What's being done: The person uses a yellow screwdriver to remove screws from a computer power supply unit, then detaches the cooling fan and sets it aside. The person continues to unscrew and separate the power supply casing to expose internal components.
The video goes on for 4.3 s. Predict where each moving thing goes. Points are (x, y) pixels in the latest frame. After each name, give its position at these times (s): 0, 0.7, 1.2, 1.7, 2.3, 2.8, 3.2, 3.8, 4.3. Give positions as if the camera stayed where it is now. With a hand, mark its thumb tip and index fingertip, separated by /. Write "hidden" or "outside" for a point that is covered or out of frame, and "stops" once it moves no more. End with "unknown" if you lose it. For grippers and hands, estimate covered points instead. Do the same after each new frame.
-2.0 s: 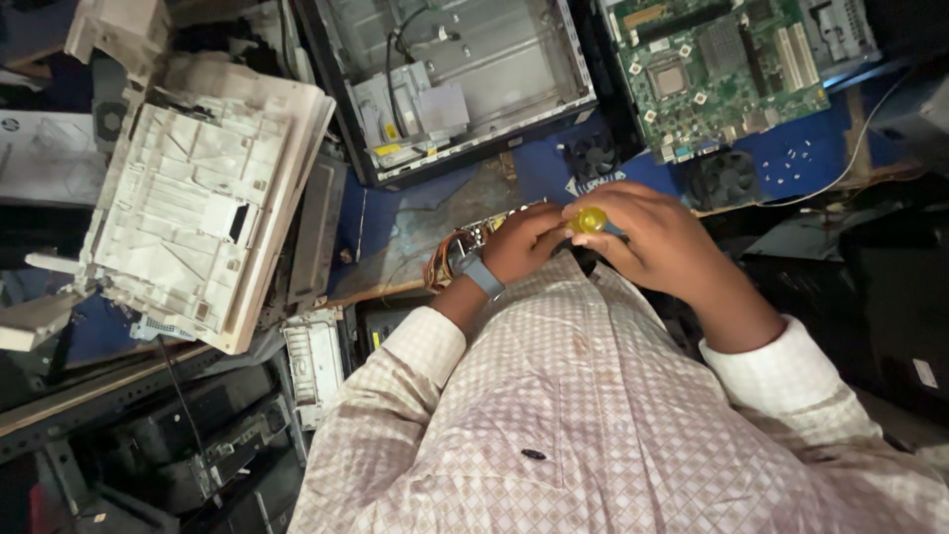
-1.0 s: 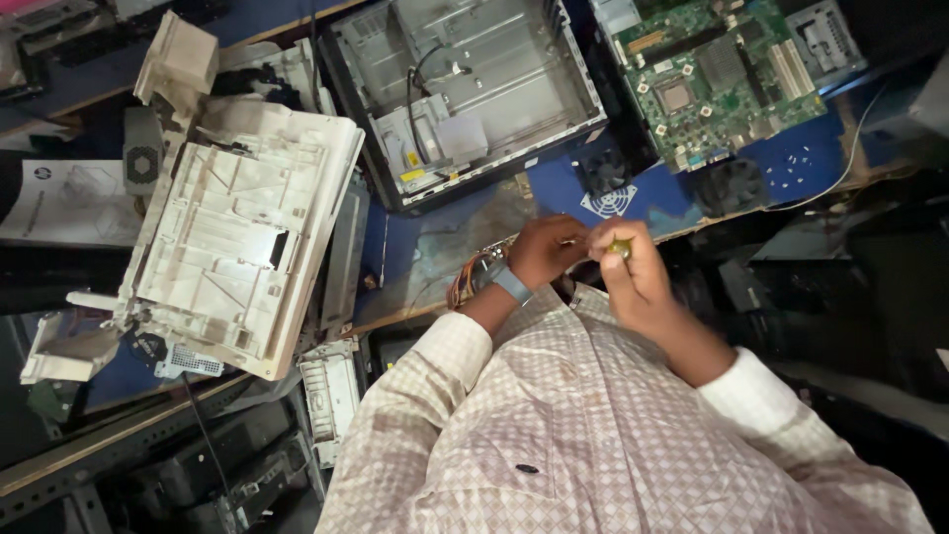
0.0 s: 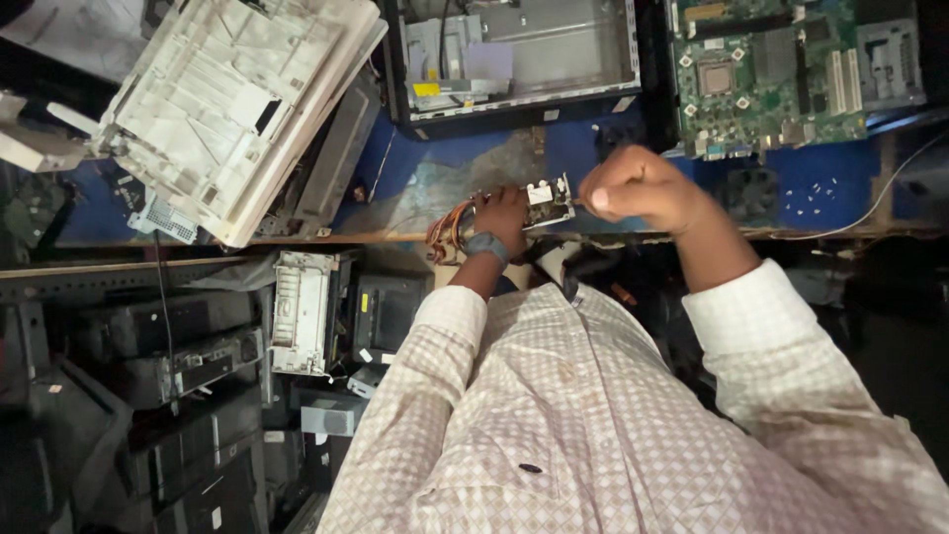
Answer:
left hand: (520, 229)/(525, 192) (539, 220)/(539, 185) (576, 228)/(571, 178) (577, 208)/(583, 185) (577, 198)/(585, 176) (582, 200)/(588, 177) (586, 200)/(578, 183) (584, 203)/(585, 185) (579, 202)/(584, 190)
right hand: (597, 191)/(628, 209) (588, 198)/(597, 174) (608, 197)/(587, 177) (590, 222)/(584, 182) (596, 195)/(601, 151) (603, 193)/(601, 157) (603, 210)/(582, 162) (583, 205)/(610, 170) (590, 201)/(587, 175)

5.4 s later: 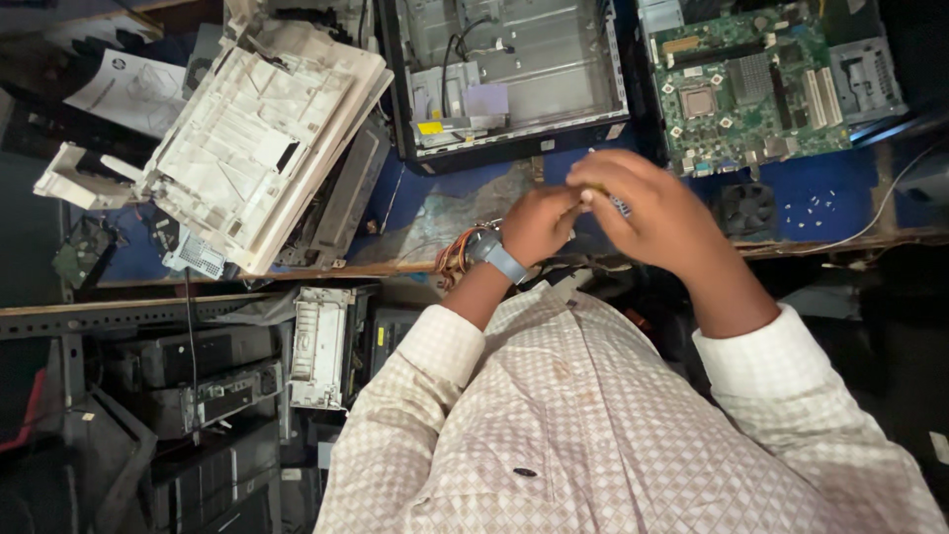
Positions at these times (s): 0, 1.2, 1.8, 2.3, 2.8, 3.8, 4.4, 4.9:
yellow screwdriver: (584, 199) (598, 187) (541, 171) (515, 208) stops
open power supply unit with wires: (519, 234) (516, 218) (421, 233) (511, 241) (526, 230) (546, 210) (497, 239) (484, 255)
left hand: (582, 208)/(588, 197) (492, 246)/(479, 204) (405, 280)/(363, 237) (437, 271)/(410, 213) (459, 257)/(437, 186) (464, 262)/(423, 188) (463, 235)/(412, 206) (433, 231)/(423, 224)
right hand: (581, 204)/(583, 171) (574, 158)/(596, 168) (570, 163)/(569, 156) (557, 185)/(539, 206) (576, 159)/(546, 191) (622, 229)/(629, 161) (540, 295)/(556, 241) (550, 305)/(515, 268)

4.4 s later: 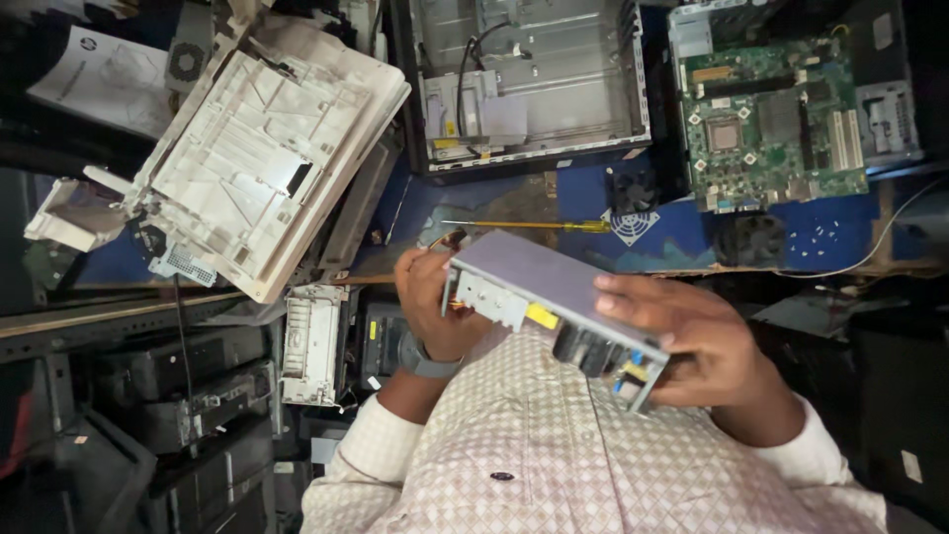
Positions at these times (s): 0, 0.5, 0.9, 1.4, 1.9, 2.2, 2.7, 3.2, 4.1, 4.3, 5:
open power supply unit with wires: (556, 311) (538, 322) (567, 330) (585, 317) (569, 303) (560, 292) (565, 288) (563, 281) (553, 276) (540, 270) (523, 284)
left hand: (507, 289)/(460, 262) (474, 281)/(463, 273) (508, 331)/(489, 301) (514, 371)/(471, 315) (501, 366)/(454, 305) (496, 360)/(446, 293) (495, 355)/(451, 284) (497, 347)/(455, 272) (494, 336)/(454, 265) (487, 326)/(453, 262) (488, 311)/(475, 262)
right hand: (606, 383)/(635, 339) (617, 395)/(585, 357) (610, 382)/(687, 326) (656, 352)/(688, 284) (643, 301)/(650, 241) (645, 282)/(632, 228) (642, 279)/(637, 222) (638, 259)/(629, 221) (625, 251)/(617, 220) (603, 241)/(590, 222) (560, 261)/(551, 270)

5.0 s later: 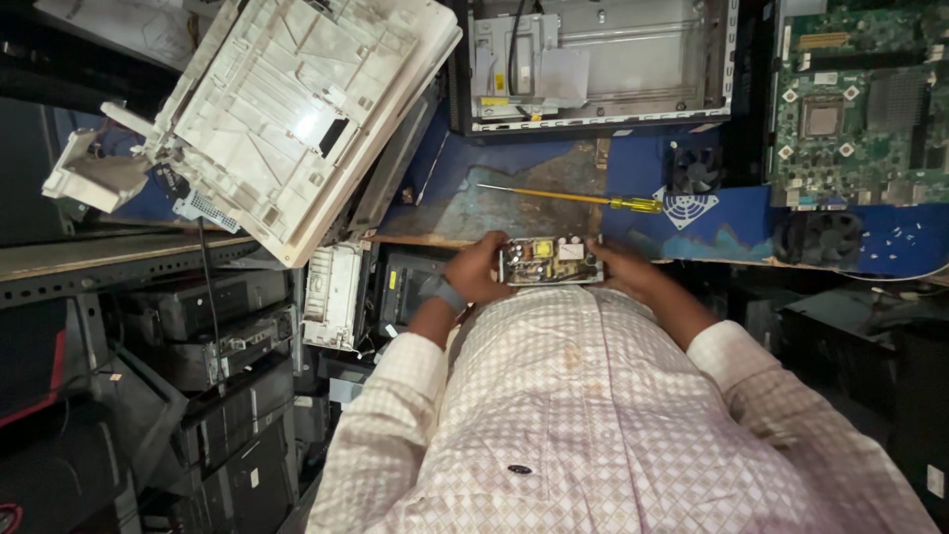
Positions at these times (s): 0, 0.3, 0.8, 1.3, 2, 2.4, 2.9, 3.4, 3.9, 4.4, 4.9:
open power supply unit with wires: (552, 261) (567, 247) (579, 234) (575, 231) (569, 235) stops
black cooling fan: (692, 166) (692, 166) (692, 166) (692, 166) (692, 180) (643, 242) (576, 258) (543, 289) (543, 297) (554, 307) (551, 301)
left hand: (515, 288)/(506, 236) (528, 273)/(525, 219) (538, 259)/(538, 206) (537, 256)/(530, 204) (528, 286)/(489, 251) (560, 292)/(556, 269) (573, 270)/(576, 232) (553, 304)/(560, 275) (545, 307)/(556, 275) (550, 310)/(559, 291) (549, 301)/(558, 285)
right hand: (593, 240)/(581, 247) (605, 232)/(613, 244) (661, 229)/(667, 228) (683, 233)/(700, 206) (675, 211)/(691, 165) (639, 269)/(661, 208) (572, 276)/(589, 227) (538, 275)/(538, 253) (561, 270)/(557, 261) (557, 279)/(559, 272) (552, 271)/(553, 260)

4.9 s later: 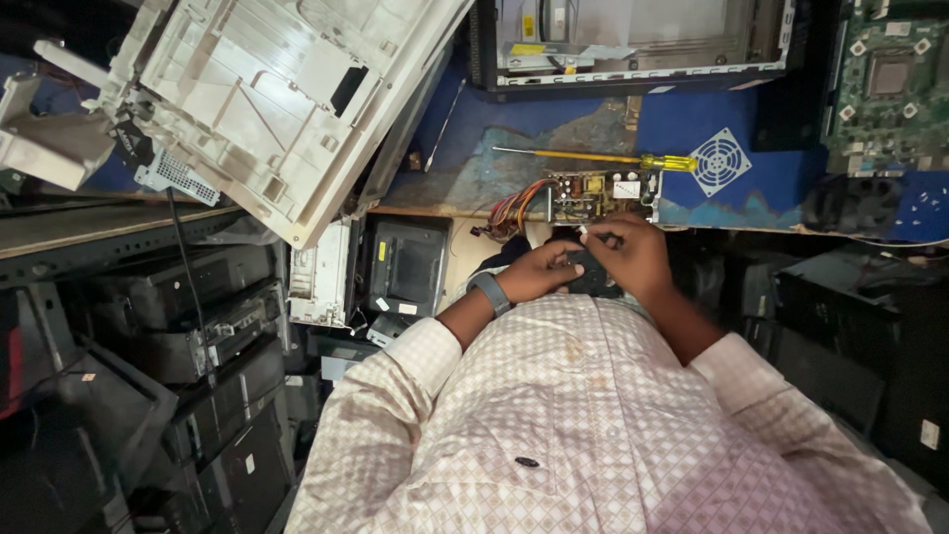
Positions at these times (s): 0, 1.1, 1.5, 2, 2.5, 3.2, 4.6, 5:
black cooling fan: (592, 271) (587, 248) (590, 247) stops
left hand: (580, 271)/(586, 254) (577, 270)/(572, 250) (591, 272)/(577, 255) (580, 260)/(561, 224) (579, 260)/(554, 206) (578, 258)/(553, 203) (579, 247)/(555, 197) (579, 244)/(555, 196)
right hand: (589, 239)/(590, 227) (565, 209)/(578, 200) stops

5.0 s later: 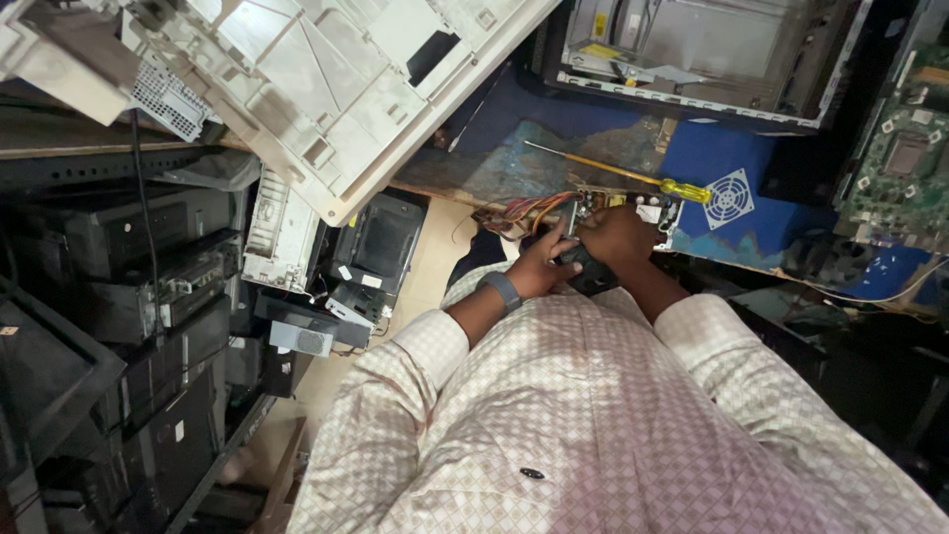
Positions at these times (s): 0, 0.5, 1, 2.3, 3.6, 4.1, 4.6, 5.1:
black cooling fan: (590, 267) (588, 263) (586, 265) (591, 260) (587, 259) (594, 266) (623, 266) (627, 261)
left hand: (578, 267)/(563, 212) (572, 269)/(563, 211) (574, 270)/(562, 214) (580, 260)/(563, 205) (578, 257)/(564, 203) (581, 272)/(569, 215) (622, 278)/(597, 226) (579, 268)/(598, 193)
right hand: (577, 230)/(588, 228) (584, 229)/(589, 224) (583, 229)/(591, 228) (583, 225)/(595, 223) (572, 220)/(586, 214) (634, 232)/(635, 226) (622, 306)/(635, 245) (634, 287)/(634, 240)

